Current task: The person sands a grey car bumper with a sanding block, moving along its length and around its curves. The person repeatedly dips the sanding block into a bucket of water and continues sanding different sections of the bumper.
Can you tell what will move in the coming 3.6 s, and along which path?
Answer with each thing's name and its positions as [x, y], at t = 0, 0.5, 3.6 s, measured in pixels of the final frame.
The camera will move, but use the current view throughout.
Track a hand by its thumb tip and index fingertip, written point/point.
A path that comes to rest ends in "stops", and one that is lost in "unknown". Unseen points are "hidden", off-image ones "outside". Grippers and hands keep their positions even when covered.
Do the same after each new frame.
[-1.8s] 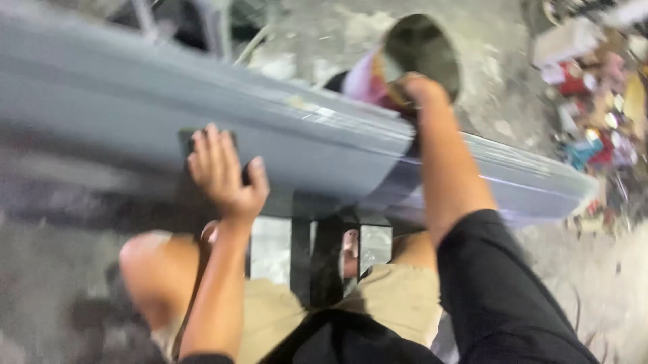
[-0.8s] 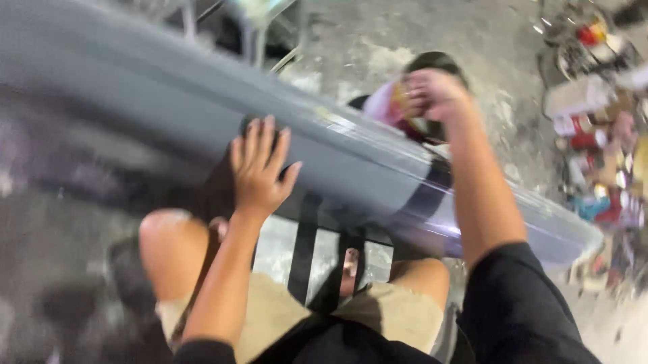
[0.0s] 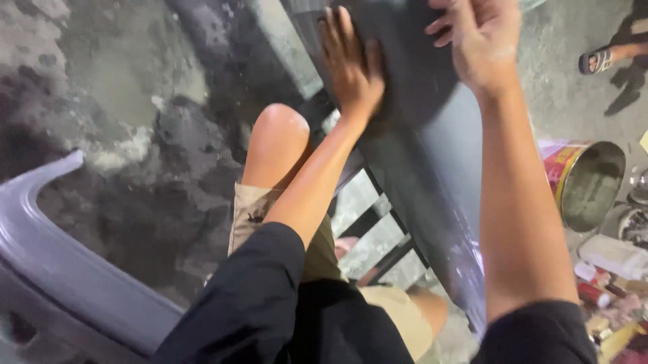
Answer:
dark sanding block: [337, 35] [365, 73] hidden
left hand: [372, 41]/[341, 12] [411, 102]/[377, 58] outside
right hand: outside/[435, 6] outside outside

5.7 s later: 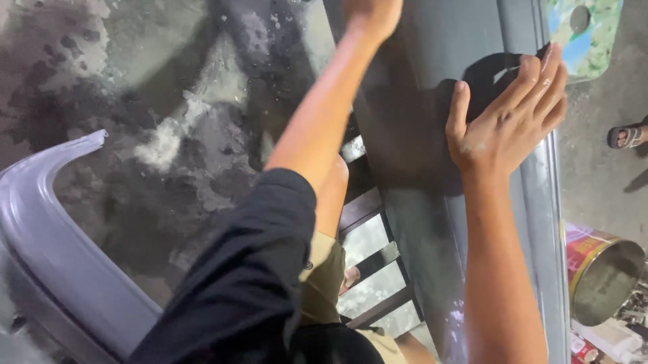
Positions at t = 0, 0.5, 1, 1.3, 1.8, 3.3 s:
right hand: [470, 79]/[529, 55] [466, 85]/[531, 56] [461, 84]/[531, 53] [459, 86]/[529, 55] [460, 82]/[529, 51] [459, 88]/[534, 55]

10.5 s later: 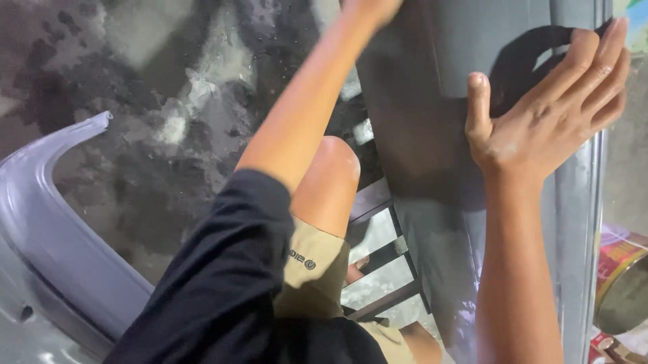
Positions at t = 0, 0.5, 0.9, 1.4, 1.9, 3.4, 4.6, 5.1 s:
dark sanding block: hidden hidden hidden outside outside [496, 262] outside outside
right hand: [473, 71]/[579, 26] [473, 75]/[577, 32] [473, 71]/[580, 28] [481, 71]/[593, 33] [481, 72]/[590, 32] [514, 264]/[532, 248] outside outside

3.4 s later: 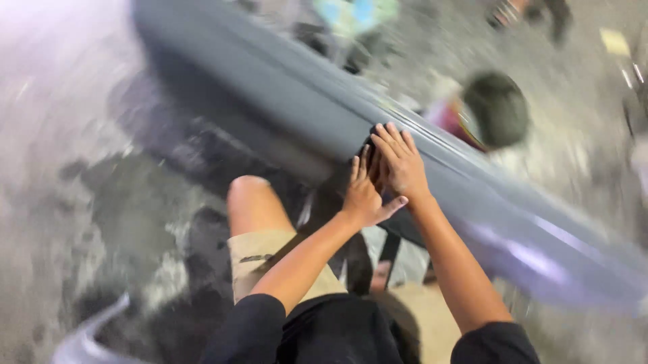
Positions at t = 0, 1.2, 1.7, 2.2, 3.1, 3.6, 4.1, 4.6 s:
dark sanding block: [371, 162] [565, 265] outside outside [619, 266] outside outside [567, 211]
left hand: [407, 204]/[388, 156] [584, 271]/[583, 262] [569, 245]/[588, 218] [574, 243]/[589, 219] [571, 245]/[588, 221] [570, 248]/[579, 221] [573, 269]/[593, 235] [516, 213]/[522, 182]
right hand: [383, 155]/[374, 137] [521, 256]/[567, 253] outside outside [588, 260]/[629, 266] [643, 267]/[647, 261] [647, 265]/[646, 262] [552, 200]/[552, 206]

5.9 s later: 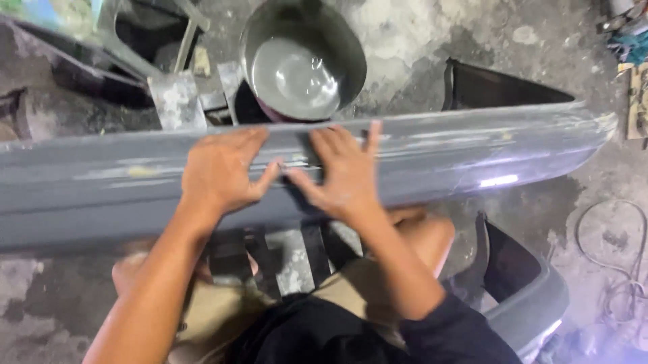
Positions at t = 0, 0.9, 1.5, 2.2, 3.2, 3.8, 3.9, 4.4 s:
dark sanding block: [324, 146] [438, 122] [441, 123] [404, 133] hidden [193, 153] [246, 150] [119, 148]
left hand: [279, 165]/[266, 133] [274, 152]/[262, 137] [271, 149]/[263, 135] [263, 144]/[253, 111] [353, 157]/[343, 134] [232, 163]/[224, 146] [278, 166]/[270, 141] [167, 149]/[151, 131]
right hand: [302, 166]/[320, 134] [446, 108]/[442, 125] [435, 119]/[440, 124] [405, 139]/[401, 127] [399, 115]/[398, 117] [399, 117]/[396, 120] [400, 116]/[397, 122] [407, 115]/[404, 125]

